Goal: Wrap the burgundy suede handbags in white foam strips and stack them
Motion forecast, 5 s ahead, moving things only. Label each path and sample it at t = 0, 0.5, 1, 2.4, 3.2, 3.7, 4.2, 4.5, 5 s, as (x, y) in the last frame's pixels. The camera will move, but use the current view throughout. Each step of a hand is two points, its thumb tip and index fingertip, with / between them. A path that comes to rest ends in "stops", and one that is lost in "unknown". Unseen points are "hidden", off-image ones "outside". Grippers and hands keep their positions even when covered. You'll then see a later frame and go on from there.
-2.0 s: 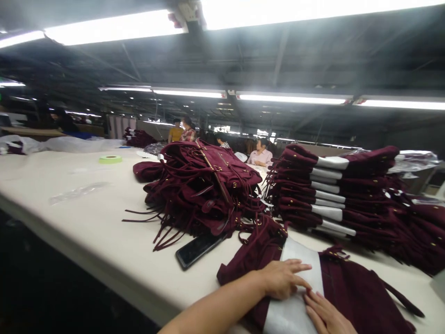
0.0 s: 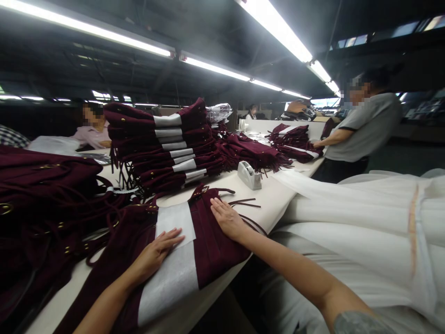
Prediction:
piece of clear tape: hidden hidden hidden hidden (260, 179) (261, 184) (223, 201) (176, 243) (177, 247)
right hand: (218, 215)/(210, 207) (206, 213)/(213, 200) (208, 214)/(213, 202) (253, 170)/(254, 172) (259, 178)/(259, 181) (262, 184)/(261, 187) (221, 198)/(224, 199) (174, 236)/(176, 242) (178, 241)/(177, 249)

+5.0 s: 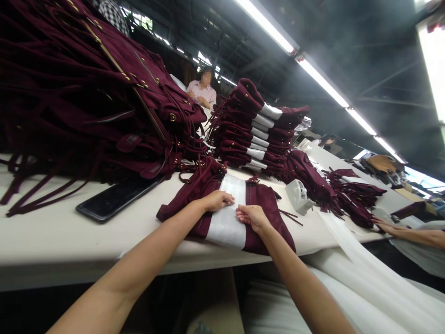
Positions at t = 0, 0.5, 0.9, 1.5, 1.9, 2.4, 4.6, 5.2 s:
right hand: (238, 205)/(237, 210) (241, 201)/(239, 204) (236, 207)/(237, 206) (231, 212)/(237, 211) (234, 222)/(243, 223) (238, 220)/(233, 212) unknown

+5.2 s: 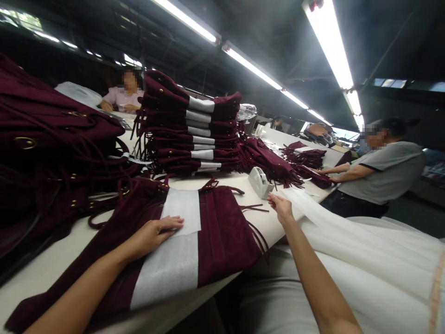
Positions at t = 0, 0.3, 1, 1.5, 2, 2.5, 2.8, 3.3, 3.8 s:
piece of clear tape: (269, 198) (222, 213) (169, 232) (173, 229) (174, 230) (175, 229) (175, 228) (174, 233) (164, 237)
left hand: (178, 233)/(184, 227) (175, 235)/(183, 227) (168, 237)/(180, 221) (167, 238)/(179, 211) stops
right hand: (268, 195)/(267, 199) (224, 211)/(223, 210) (169, 227)/(174, 223) (168, 232)/(182, 217) (169, 235)/(183, 219) (170, 236)/(182, 217) (169, 238)/(179, 218) (169, 251)/(178, 221) (166, 252)/(160, 236)

